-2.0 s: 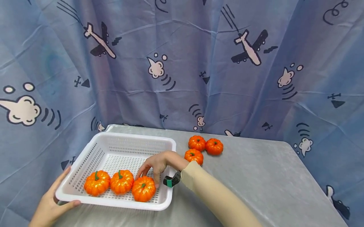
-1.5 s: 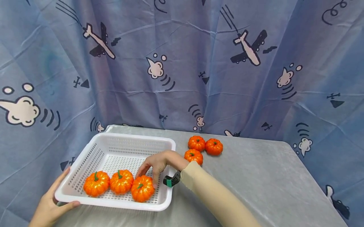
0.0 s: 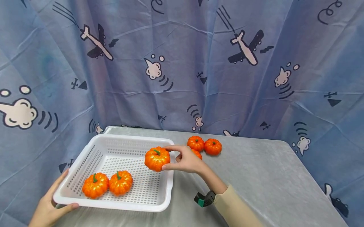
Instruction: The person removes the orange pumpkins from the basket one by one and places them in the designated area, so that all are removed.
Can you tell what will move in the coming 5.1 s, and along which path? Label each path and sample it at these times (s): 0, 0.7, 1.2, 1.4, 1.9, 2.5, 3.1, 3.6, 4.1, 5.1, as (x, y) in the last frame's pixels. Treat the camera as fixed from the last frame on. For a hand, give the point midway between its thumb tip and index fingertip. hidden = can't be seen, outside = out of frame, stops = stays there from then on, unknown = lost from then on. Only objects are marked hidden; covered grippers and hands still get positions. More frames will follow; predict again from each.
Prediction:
small orange pumpkin: (157, 159) (194, 153) (214, 154) (214, 157) (212, 160) stops
right hand: (169, 158) (204, 153) (223, 155) (224, 158) (222, 161) (222, 161) (218, 151) (198, 145) (175, 140) (144, 138)

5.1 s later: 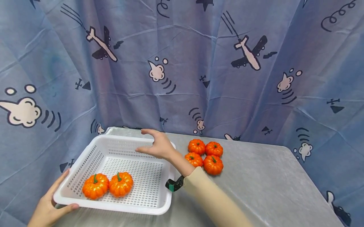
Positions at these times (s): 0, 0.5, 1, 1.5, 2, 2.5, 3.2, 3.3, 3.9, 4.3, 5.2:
small orange pumpkin: (121, 185) (121, 185) (121, 185) (121, 185) (121, 185) (120, 185) (120, 178) (120, 177) (128, 160) (147, 153) (186, 162)
right hand: (145, 140) (134, 147) (132, 158) (132, 176) (132, 179) (130, 182) (129, 174) (129, 173) (138, 159) (156, 152) (194, 161)

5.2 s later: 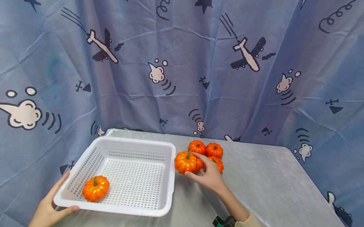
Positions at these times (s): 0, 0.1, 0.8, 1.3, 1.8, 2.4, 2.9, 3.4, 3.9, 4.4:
small orange pumpkin: (186, 163) (189, 165) (194, 179) (193, 183) stops
right hand: (194, 162) (197, 164) (201, 178) (200, 182) (201, 182) (203, 177) (198, 165) (177, 153) (155, 141) (139, 139)

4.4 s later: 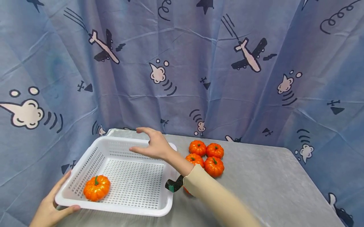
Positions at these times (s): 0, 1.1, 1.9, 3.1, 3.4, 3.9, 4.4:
small orange pumpkin: (97, 189) (97, 189) (96, 189) (99, 174) (110, 161) (130, 161) (149, 160)
right hand: (140, 139) (115, 173) (107, 185) (111, 172) (121, 160) (140, 160) (159, 160)

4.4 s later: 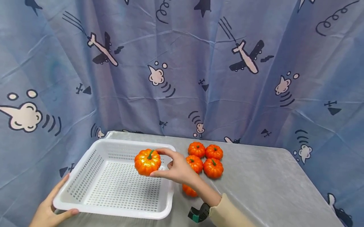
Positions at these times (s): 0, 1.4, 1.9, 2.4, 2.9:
small orange pumpkin: (148, 162) (215, 174) (217, 182) (215, 186) (214, 188)
right hand: (158, 162) (224, 175) (226, 183) (224, 186) (223, 187)

